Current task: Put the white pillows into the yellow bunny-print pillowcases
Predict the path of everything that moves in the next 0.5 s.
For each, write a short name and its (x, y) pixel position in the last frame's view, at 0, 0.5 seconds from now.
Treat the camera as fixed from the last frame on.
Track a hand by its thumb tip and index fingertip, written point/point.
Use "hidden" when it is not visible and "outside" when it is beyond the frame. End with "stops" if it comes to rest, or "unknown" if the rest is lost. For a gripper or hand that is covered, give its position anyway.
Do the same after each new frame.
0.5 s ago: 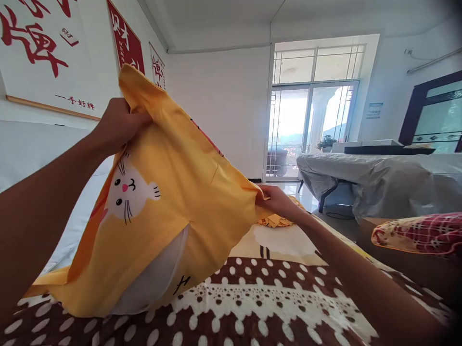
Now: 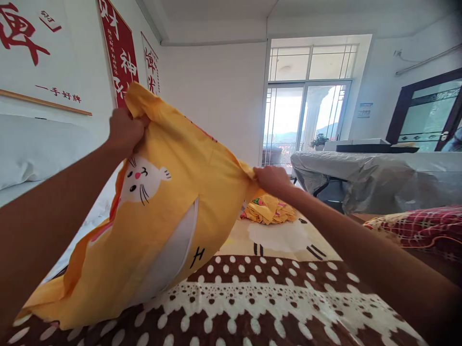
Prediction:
yellow bunny-print pillowcase: (159, 207) (233, 172)
white pillow: (172, 255) (224, 237)
right hand: (262, 176)/(258, 177) (300, 116)/(295, 117)

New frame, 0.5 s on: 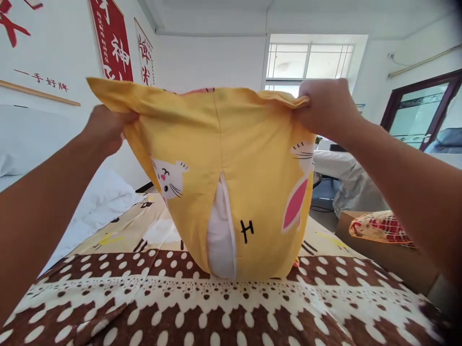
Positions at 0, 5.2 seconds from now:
yellow bunny-print pillowcase: (231, 168) (211, 274)
white pillow: (220, 234) (211, 239)
left hand: (145, 107)/(132, 95) (135, 250)/(129, 264)
right hand: (301, 111)/(296, 112) (281, 248)/(279, 250)

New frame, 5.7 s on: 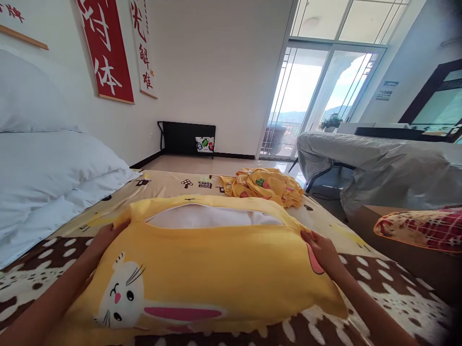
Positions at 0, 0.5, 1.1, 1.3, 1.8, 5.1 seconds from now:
yellow bunny-print pillowcase: (209, 259) (205, 268) stops
white pillow: (211, 217) (209, 230) stops
left hand: (132, 220)/(126, 233) (101, 235)/(90, 241) (194, 214)/(193, 212) (177, 216)/(175, 214) (144, 215)/(146, 213) (180, 203)/(182, 195)
right hand: (294, 234)/(293, 243) (299, 248)/(296, 241) (213, 213)/(214, 207) (234, 214)/(234, 210) (264, 217)/(263, 214) (251, 215)/(251, 201)

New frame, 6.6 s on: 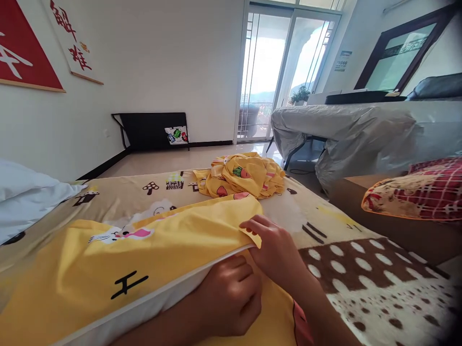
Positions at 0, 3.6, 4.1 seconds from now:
yellow bunny-print pillowcase: (155, 264) (145, 295) (139, 296)
white pillow: (148, 308) outside outside
left hand: (261, 293)/(259, 300) (261, 258)/(264, 237) (262, 276)/(266, 270)
right hand: (258, 244)/(238, 229) (274, 238)/(258, 232) (265, 235)/(249, 222)

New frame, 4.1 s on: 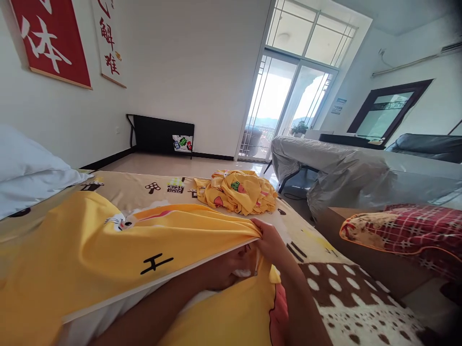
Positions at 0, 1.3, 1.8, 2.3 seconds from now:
left hand: (247, 275)/(251, 271) (253, 266)/(260, 255) unknown
right hand: (254, 240)/(241, 228) (258, 246)/(246, 239) (258, 249)/(241, 231) (255, 241)/(243, 230)

